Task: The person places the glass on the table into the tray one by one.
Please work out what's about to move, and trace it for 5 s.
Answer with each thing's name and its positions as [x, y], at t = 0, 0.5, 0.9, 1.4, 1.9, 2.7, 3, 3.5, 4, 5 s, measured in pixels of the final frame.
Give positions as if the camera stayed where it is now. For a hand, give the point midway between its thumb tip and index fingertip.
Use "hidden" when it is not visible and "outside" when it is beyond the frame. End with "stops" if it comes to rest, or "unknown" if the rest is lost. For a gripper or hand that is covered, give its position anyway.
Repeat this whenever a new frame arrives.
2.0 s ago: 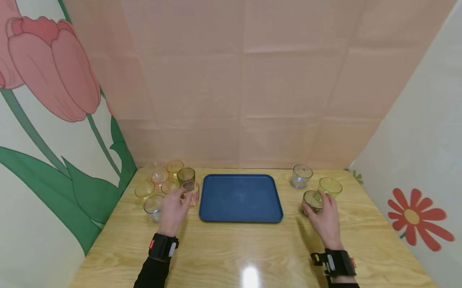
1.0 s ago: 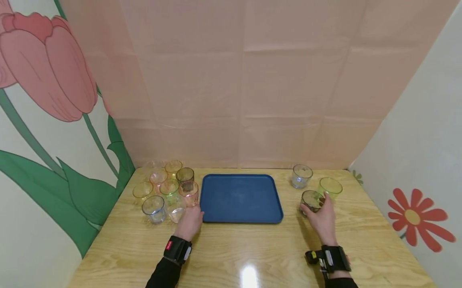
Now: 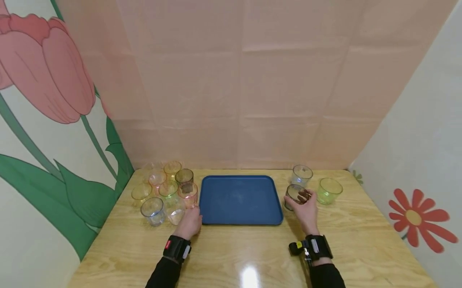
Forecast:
dark gray glass: [295, 197] [294, 195] [288, 190] [279, 186] [269, 183] [267, 176] stops
right hand: [308, 192] [307, 191] [301, 186] [291, 182] [279, 179] [277, 174] [278, 172] [278, 172] [279, 172] [300, 183]

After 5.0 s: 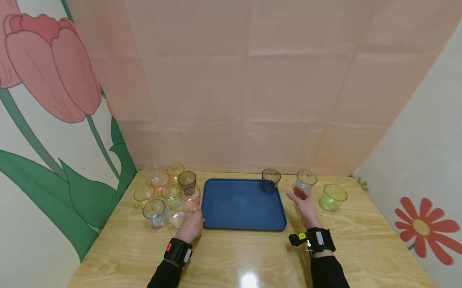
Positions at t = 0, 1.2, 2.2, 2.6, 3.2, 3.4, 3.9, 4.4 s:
green glass: [334, 198] [334, 198] [331, 200] [321, 200] [299, 196] [294, 196] [283, 194] [277, 195]
right hand: [304, 189] [352, 195] [346, 196] [334, 195] [311, 192] [306, 191] [295, 189] [289, 191]

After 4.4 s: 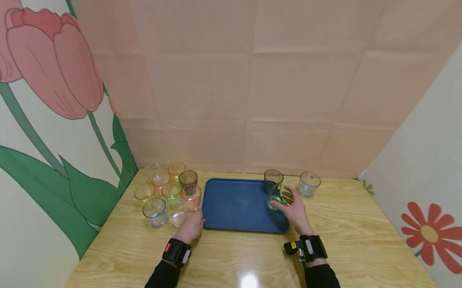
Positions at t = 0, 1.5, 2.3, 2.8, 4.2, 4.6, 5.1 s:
right hand: [291, 193] [290, 194] [300, 191] [315, 191] [323, 180] [321, 181] [319, 187]

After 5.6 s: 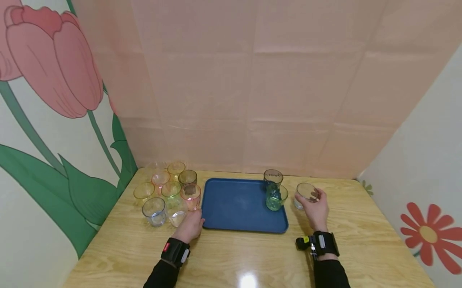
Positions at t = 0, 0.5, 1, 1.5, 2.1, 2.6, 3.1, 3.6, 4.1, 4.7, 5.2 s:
pale blue glass: [304, 195] [303, 199] [301, 203] [296, 206] [291, 209] [281, 215] stops
right hand: [318, 191] [317, 194] [314, 196] [307, 200] [301, 208] [293, 213] [294, 215] [302, 217] [301, 218] [298, 218] [297, 219]

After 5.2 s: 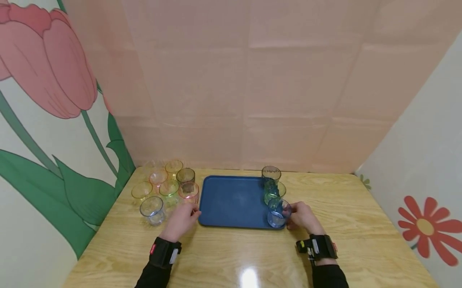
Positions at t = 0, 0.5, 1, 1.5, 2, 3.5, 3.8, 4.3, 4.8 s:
clear colorless glass: [173, 210] [173, 210] [173, 210] [176, 209] [177, 197] [227, 193] [234, 191] [247, 190] [251, 183]
left hand: [212, 214] [194, 203] [190, 205] [189, 208] [192, 193] [243, 186] [251, 184] [263, 183] [264, 179]

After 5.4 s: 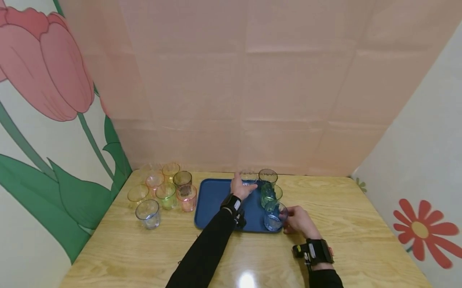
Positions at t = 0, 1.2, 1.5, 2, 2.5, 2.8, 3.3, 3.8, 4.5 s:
left hand: [260, 176] [257, 179] [253, 180] [245, 181] [234, 186] [226, 189] [214, 189] [201, 189] [202, 192]

